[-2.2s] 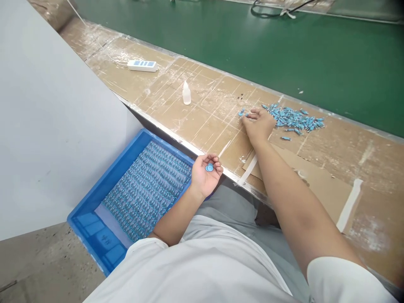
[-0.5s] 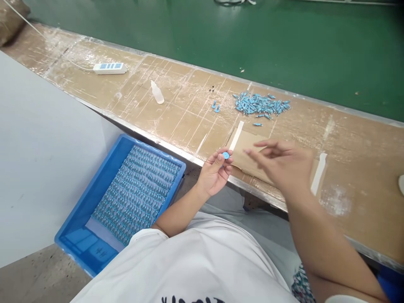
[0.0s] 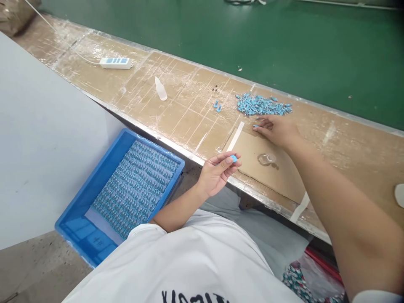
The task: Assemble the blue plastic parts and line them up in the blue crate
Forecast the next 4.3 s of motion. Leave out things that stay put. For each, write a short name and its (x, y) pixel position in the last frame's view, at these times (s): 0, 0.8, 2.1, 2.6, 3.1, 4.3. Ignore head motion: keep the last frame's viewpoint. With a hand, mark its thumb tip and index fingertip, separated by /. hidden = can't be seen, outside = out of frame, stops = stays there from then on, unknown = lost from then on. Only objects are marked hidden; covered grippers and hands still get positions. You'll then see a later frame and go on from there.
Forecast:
round blue plastic base: (234, 158) (241, 160) (249, 165) (248, 163) (261, 168) (266, 173)
small blue plastic figurine: (258, 127) (287, 148) (278, 156) (283, 156) (291, 172) (275, 174)
left hand: (235, 159)/(233, 155) (238, 161)/(240, 156) (248, 165)/(248, 161) (247, 165)/(248, 159) (260, 167)/(261, 164) (269, 177)/(262, 169)
right hand: (255, 131)/(257, 120) (286, 151)/(288, 147) (277, 158)/(279, 153) (281, 158)/(286, 154) (292, 174)/(303, 169) (275, 178)/(284, 173)

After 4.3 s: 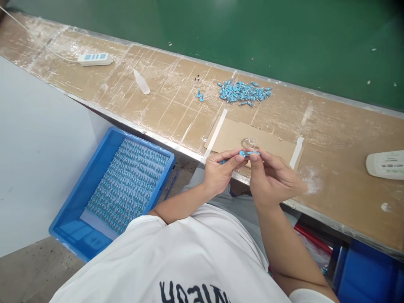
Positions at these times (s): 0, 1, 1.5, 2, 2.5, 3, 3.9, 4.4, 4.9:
round blue plastic base: (242, 154) (251, 159) (257, 153) (258, 155) (257, 159) (253, 160) (249, 173) (231, 167) (209, 143)
round blue plastic base: (223, 162) (229, 166) (234, 164) (236, 164) (234, 166) (229, 166) hidden hidden (189, 153)
small blue plastic figurine: (251, 154) (261, 159) (269, 151) (271, 152) (270, 157) (266, 157) (257, 164) (237, 159) (213, 137)
left hand: (244, 156)/(240, 151) (256, 164)/(252, 156) (261, 156)/(257, 149) (265, 161)/(257, 151) (263, 165)/(257, 156) (260, 168)/(251, 156) (253, 175)/(243, 168) (234, 172)/(225, 163) (207, 147)/(205, 142)
right hand: (250, 157)/(258, 152) (255, 163)/(270, 160) (263, 154)/(290, 141) (264, 154)/(287, 140) (261, 157)/(281, 148) (258, 158)/(283, 143) (249, 168)/(262, 150) (230, 164)/(239, 145) (210, 139)/(216, 125)

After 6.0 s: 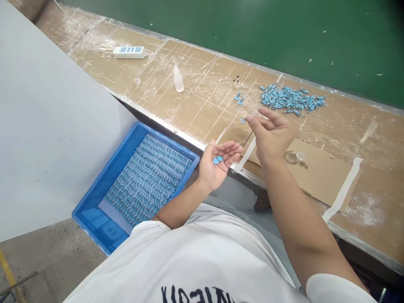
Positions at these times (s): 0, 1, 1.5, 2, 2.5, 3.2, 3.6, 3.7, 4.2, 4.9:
round blue plastic base: (243, 121) (242, 107) stops
round blue plastic base: (220, 158) (225, 153) (251, 164) (254, 159) (257, 154) (267, 156) (277, 160) (276, 161) (281, 166) (282, 165)
round blue plastic base: (215, 162) (220, 157) (245, 170) hidden hidden hidden hidden hidden hidden hidden
small blue plastic figurine: (250, 119) (245, 105) stops
small blue plastic figurine: hidden hidden hidden hidden (296, 112) (329, 138) (336, 152) (332, 153) (312, 155) (315, 154)
left hand: (215, 141)/(231, 144) (216, 138)/(234, 133) (253, 156)/(271, 155) (258, 155)/(262, 151) (255, 155)/(258, 151) (264, 156)/(269, 152) (271, 160)/(277, 157) (271, 161)/(278, 158) (279, 167)/(281, 163) (279, 166)/(282, 162)
right hand: (247, 118)/(258, 111) (235, 152)/(235, 143) (256, 170)/(252, 166) (264, 166)/(262, 162) (294, 114)/(303, 111) (341, 132)/(347, 134) (338, 151)/(342, 148) (332, 153)/(343, 146) (312, 156)/(315, 153) (318, 154)/(320, 150)

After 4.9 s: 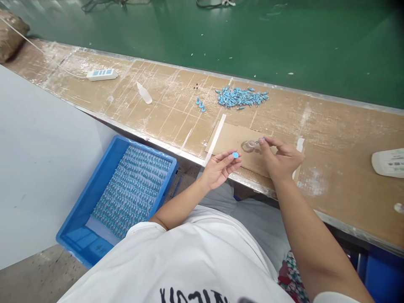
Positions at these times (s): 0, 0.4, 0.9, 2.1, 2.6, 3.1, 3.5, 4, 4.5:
round blue plastic base: (235, 155) (244, 155) (254, 159) (248, 158) (249, 158) (254, 161) (258, 164) stops
small blue plastic figurine: (261, 141) (269, 145) (268, 158) (258, 157) (258, 157) (265, 161) (270, 163) (271, 163) (271, 160)
left hand: (234, 156)/(235, 152) (240, 155)/(243, 151) (253, 158)/(255, 153) (248, 158)/(248, 152) (250, 159)/(250, 154) (256, 164)/(254, 156) (260, 167)/(258, 158) stops
right hand: (262, 141)/(264, 138) (271, 145)/(275, 142) (269, 160)/(278, 154) (258, 161)/(267, 154) (254, 161)/(263, 154) (256, 164)/(270, 158) (259, 165)/(276, 154) (259, 164)/(275, 154) (263, 164)/(278, 156)

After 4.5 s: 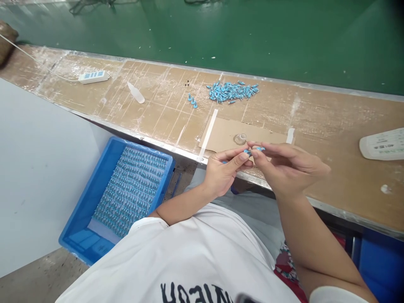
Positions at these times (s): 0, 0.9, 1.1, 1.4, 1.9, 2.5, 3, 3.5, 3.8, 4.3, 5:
round blue plastic base: (247, 152) (243, 160) (234, 163) (227, 164) (206, 138) (199, 108) stops
round blue plastic base: (223, 163) (222, 164) (218, 163) (212, 163) (195, 163) (184, 158) (180, 154) (193, 153) (210, 152) (203, 147) (205, 143)
small blue plastic figurine: (258, 149) (252, 155) (242, 156) (234, 157) (211, 135) (201, 105) (197, 107) stops
left hand: (249, 155)/(248, 148) (242, 162)/(241, 156) (235, 163)/(231, 161) (227, 164)/(225, 162) (191, 143)/(206, 148) (182, 146)/(190, 140) (174, 141)/(185, 135) (188, 143)/(196, 141) (210, 157)/(209, 150) (203, 148)/(206, 144) (204, 143)/(203, 140)
right hand: (251, 154)/(263, 145) (246, 159)/(261, 145) (238, 160)/(248, 148) (229, 162)/(239, 150) (210, 134)/(216, 127) (200, 110)/(202, 103) (194, 129)/(197, 124) (194, 153)/(198, 149) (211, 152)/(214, 150) (212, 156)/(213, 156) (236, 109)/(236, 103)

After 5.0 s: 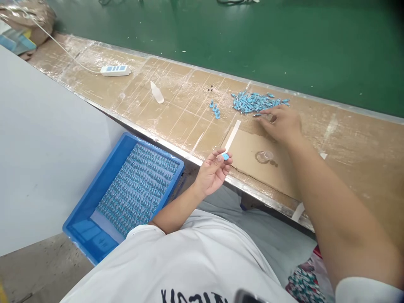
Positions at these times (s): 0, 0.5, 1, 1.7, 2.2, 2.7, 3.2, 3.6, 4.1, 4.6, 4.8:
round blue plastic base: (226, 157) (228, 157) (239, 160) (239, 162) (241, 166) (241, 167) (246, 165) (261, 171) (258, 173) stops
small blue plastic figurine: (258, 115) (269, 122) (308, 148) (293, 151) (276, 154) (274, 154) (283, 155) (284, 176) (275, 179) (270, 176) (268, 176)
left hand: (225, 157)/(224, 153) (225, 157)/(225, 154) (237, 160)/(236, 158) (238, 164)/(237, 159) (240, 166)/(239, 163) (240, 167)/(240, 164) (245, 166)/(246, 163) (259, 170)/(260, 167) (258, 172)/(260, 170) stops
right hand: (259, 122)/(261, 115) (269, 123)/(267, 122) (300, 149)/(301, 147) (292, 153)/(296, 148) (278, 154)/(276, 151) (274, 154)/(273, 152) (286, 152)/(290, 148) (279, 177)/(294, 172) (271, 181)/(289, 177) (268, 179)/(284, 174) (266, 178)/(280, 173)

